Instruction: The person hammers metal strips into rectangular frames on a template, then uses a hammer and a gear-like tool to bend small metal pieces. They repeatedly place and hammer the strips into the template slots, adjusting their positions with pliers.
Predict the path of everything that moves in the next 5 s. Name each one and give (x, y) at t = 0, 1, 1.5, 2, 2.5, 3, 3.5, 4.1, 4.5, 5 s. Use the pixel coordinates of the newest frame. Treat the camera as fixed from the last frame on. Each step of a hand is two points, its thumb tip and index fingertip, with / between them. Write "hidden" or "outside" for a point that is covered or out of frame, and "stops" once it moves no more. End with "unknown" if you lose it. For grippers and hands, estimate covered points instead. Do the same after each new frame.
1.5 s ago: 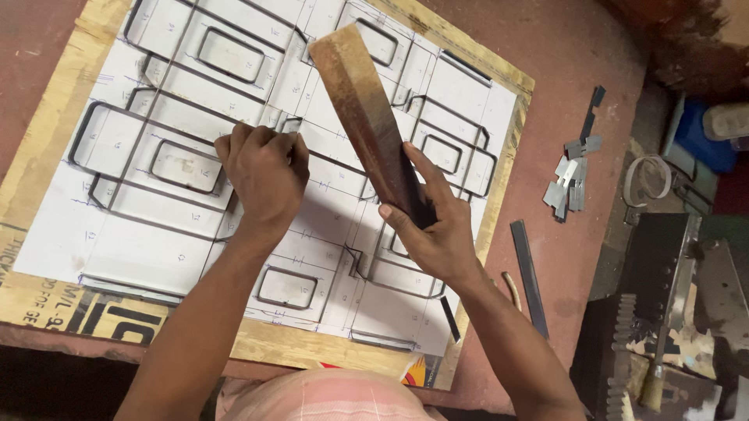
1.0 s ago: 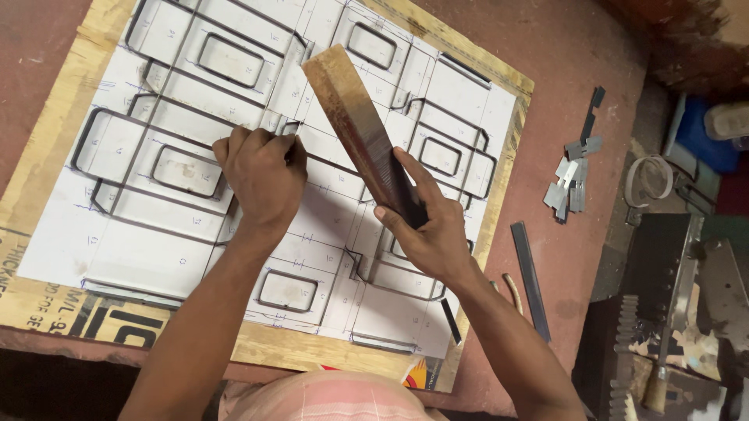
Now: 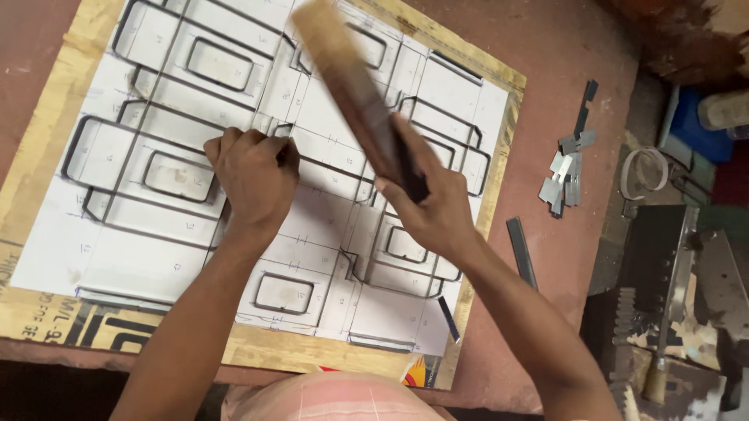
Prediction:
wooden block mallet: (357, 103) (340, 120) (318, 139) (332, 130) (326, 175) (465, 257) (359, 96) outside outside (377, 116)
left hand: (286, 144)/(285, 145) (49, 222)/(37, 212) (21, 228)/(27, 212) (23, 220)/(36, 215) (2, 220)/(18, 215) (16, 203)/outside (21, 259)/outside (90, 200)/(102, 159) (110, 233)/(130, 207) (119, 222)/(132, 201)
right hand: (376, 183)/(399, 116) (379, 194)/(370, 148) (379, 215)/(371, 170) (378, 214)/(395, 164) (372, 250)/(374, 192) (434, 248)/(451, 234) (498, 115)/(541, 84) outside (306, 36)/(325, 26) (423, 140)/(429, 125)

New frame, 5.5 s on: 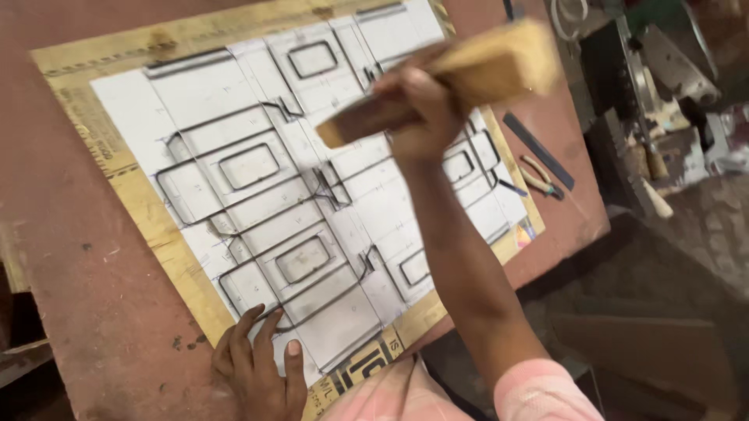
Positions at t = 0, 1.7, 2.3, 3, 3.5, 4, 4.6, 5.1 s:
wooden block mallet: (433, 88) (608, 162) stops
plywood die board with paper template: (310, 187) (323, 207) (356, 204) (362, 205) (364, 209) (364, 203) (361, 200) (348, 196)
cream-handled pliers: (541, 178) (541, 178) (405, 131) (373, 187) (442, 163) (411, 163) (408, 172) (523, 141)
left hand: (295, 342)/(278, 314) (336, 369)/(299, 372) (332, 381)/(305, 388) (329, 389)/(306, 392) (329, 390)/(308, 393) (330, 383)/(309, 387) (330, 383)/(309, 387) (299, 392)/(284, 393)
right hand: (421, 88)/(431, 63) (559, 197)/(562, 167) (459, 119)/(439, 127) (424, 203)/(382, 201) (449, 216)/(424, 173) (473, 143)/(433, 159) (445, 155)/(414, 158) (526, 157)/(523, 149)

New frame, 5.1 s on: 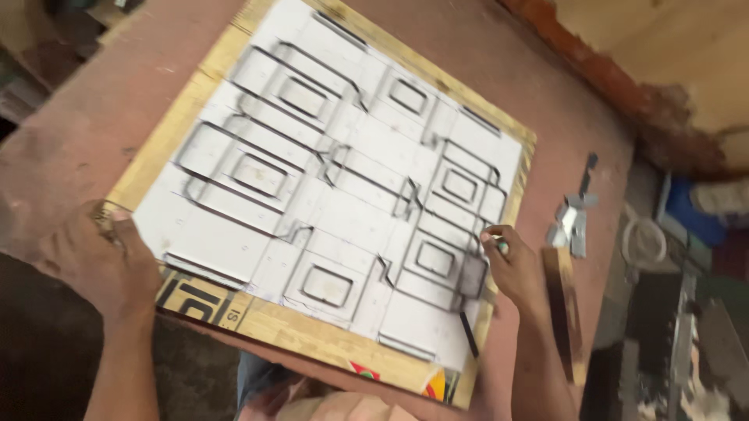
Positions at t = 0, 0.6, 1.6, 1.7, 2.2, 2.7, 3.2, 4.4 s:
wooden block mallet: (564, 313) (579, 309) (602, 312) (593, 315) (584, 320) stops
plywood die board with paper template: (334, 193) (295, 162) stops
cream-handled pliers: (499, 243) hidden (639, 318) (631, 317) (648, 351) stops
long steel strip: (526, 289) (538, 300) (552, 327) (545, 334) stops
bunch of small metal pieces: (570, 225) (570, 225) (570, 225) (570, 225) (579, 230) (571, 238) (571, 240) (539, 377)
left hand: (114, 221)/(107, 220) (218, 236)/(199, 215) (564, 320)/(570, 299) (592, 285)/(595, 261) (565, 241)/(561, 232) (575, 252)/(576, 226) (568, 253)/(573, 237) (537, 412)/(537, 377)
right hand: (480, 237)/(484, 235) (530, 337)/(564, 321) (599, 305)/(608, 306) (593, 303)/(608, 297) (598, 239)/(621, 217) (584, 245)/(594, 231) (571, 257)/(588, 228) (579, 281)/(612, 249)

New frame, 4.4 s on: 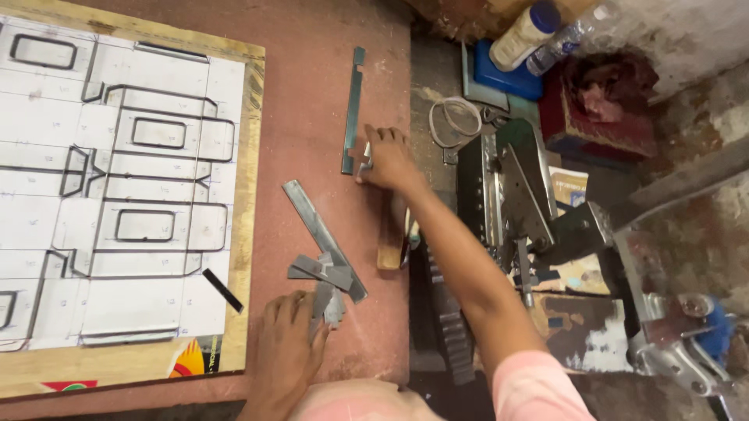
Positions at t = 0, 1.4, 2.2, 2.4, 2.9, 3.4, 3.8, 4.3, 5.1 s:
wooden block mallet: (393, 213) (370, 174) (392, 198) stops
bunch of small metal pieces: (323, 292) (322, 308) stops
wooden-handled hammer: hidden hidden (493, 342) (509, 349) (493, 349) (491, 348) (491, 344) (494, 348) (505, 345)
small notched metal piece: hidden outside (457, 354) (470, 331) (467, 318) (457, 324) (456, 315) (400, 360) (402, 357)
left hand: (325, 329)/(311, 294) (296, 402)/(298, 382) (418, 354)/(419, 352) (436, 330)/(436, 327) (442, 314)/(438, 321) (441, 317)/(435, 323) (439, 318)/(433, 320) (372, 363)/(371, 354) (418, 307)/(420, 303)
right hand: (357, 175)/(363, 127) (367, 163)/(385, 137) (486, 350)/(487, 324) (503, 367)/(510, 344) (487, 354)/(490, 347) (486, 347)/(490, 349) (487, 347)/(493, 351) (487, 353)/(492, 363) (497, 347)/(499, 352)

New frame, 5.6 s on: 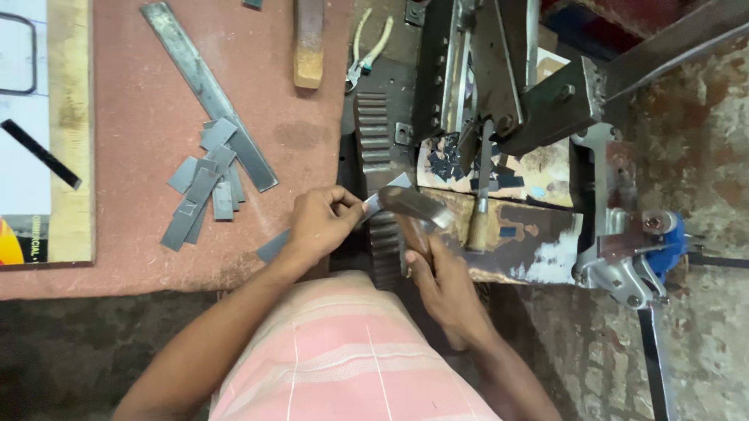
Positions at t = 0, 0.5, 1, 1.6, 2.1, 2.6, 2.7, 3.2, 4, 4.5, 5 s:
wooden-handled hammer: (419, 248) (417, 241) (418, 248) (419, 250) (445, 249) (432, 247) (417, 243) (421, 242) (428, 253) (462, 256) (420, 236)
small notched metal piece: (382, 196) (372, 201) (372, 206) (253, 259) stops
small notched metal piece: hidden hidden hidden (185, 215) (378, 201) (388, 202) (384, 202) (380, 204) (278, 251) stops
small notched metal piece: hidden hidden hidden hidden hidden hidden hidden hidden (222, 185) (393, 200) (379, 202)
left hand: (362, 204)/(359, 206) (358, 210)/(354, 215) (357, 217)/(356, 218) (184, 237)/(173, 226) (358, 219)/(361, 215) (368, 218)/(364, 219) (368, 216)/(364, 217) (366, 218)/(363, 217) (216, 220)/(213, 211) (372, 210)/(368, 214) (366, 213)/(360, 217)
right hand: (406, 245)/(410, 242) (406, 245)/(409, 240) (409, 248)/(412, 246) (408, 256)/(412, 256) (435, 253)/(432, 245) (417, 246)/(417, 231) (410, 250)/(416, 246) (413, 242)/(419, 237) (413, 251)/(417, 248) (440, 253)/(434, 231) (414, 243)/(415, 239)

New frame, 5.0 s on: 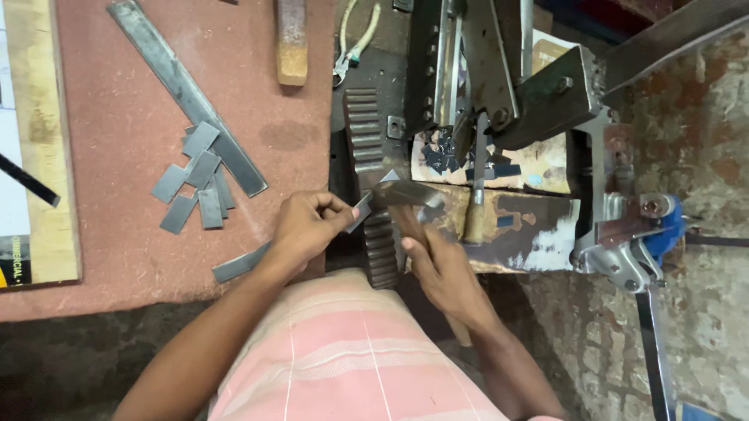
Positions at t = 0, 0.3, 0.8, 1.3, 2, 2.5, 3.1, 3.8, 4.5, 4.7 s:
wooden-handled hammer: (412, 234) (421, 236) (408, 241) (403, 245) (409, 243) (406, 236) (411, 227) (411, 219) (402, 223) (411, 227)
small notched metal piece: (369, 201) (369, 201) (364, 203) (371, 201) (246, 243) stops
small notched metal piece: hidden hidden hidden hidden (175, 172) (280, 144) (365, 188) (368, 178) (373, 173) (373, 172)
left hand: (357, 212)/(351, 216) (354, 212)/(349, 216) (354, 213)/(348, 217) (356, 214)/(352, 217) (177, 202)/(157, 178) (245, 180)/(257, 157) (359, 186)/(354, 190) (356, 188)/(346, 200) stops
right hand: (406, 242)/(407, 236) (408, 240)/(410, 232) (400, 243)/(403, 246) (397, 244)/(403, 239) (394, 242)/(401, 242) (397, 242)/(401, 244) (404, 227)/(410, 211) (402, 220)/(406, 213) (396, 227)/(405, 216) (400, 229)/(400, 222)

